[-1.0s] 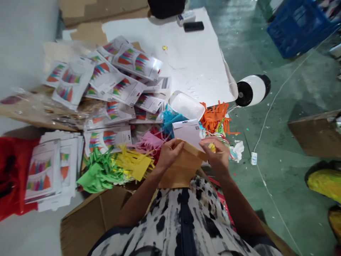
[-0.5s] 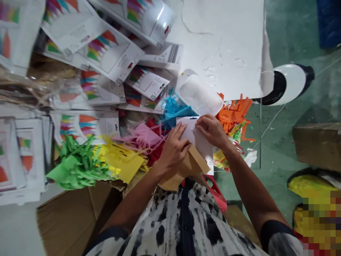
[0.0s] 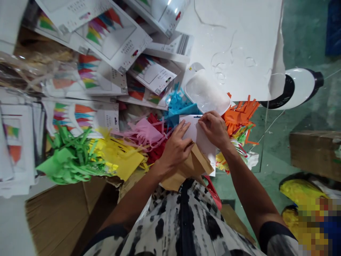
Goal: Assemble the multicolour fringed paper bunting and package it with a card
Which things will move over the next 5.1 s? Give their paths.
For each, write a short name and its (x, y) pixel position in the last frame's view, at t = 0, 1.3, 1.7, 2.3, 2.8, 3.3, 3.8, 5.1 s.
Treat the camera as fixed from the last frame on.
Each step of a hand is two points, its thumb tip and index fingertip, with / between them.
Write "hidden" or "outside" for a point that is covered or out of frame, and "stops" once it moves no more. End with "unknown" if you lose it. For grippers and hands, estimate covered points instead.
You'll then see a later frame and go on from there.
white printed bunting packaging card: (199, 141) (222, 160) (254, 229) (254, 240) (229, 210) (213, 172) (209, 149) (202, 138)
brown folded cardboard insert: (189, 168) (146, 161) stops
multicolour fringed bunting bundle: (233, 148) (233, 148) (233, 148) (233, 148) (233, 148) (232, 161) (234, 160) hidden
left hand: (192, 143)/(191, 145) (160, 138)/(167, 116) (213, 194)/(213, 188) (224, 187)/(211, 174) (208, 172)/(197, 168) (210, 151)/(199, 148) (218, 135)/(221, 125) (241, 164)/(242, 167)
right hand: (200, 122)/(199, 122) (235, 146)/(236, 132) (256, 179)/(235, 163) (261, 213)/(254, 186) (246, 201)/(234, 181) (249, 162)/(250, 153) (242, 152)/(237, 151) (218, 156)/(215, 153)

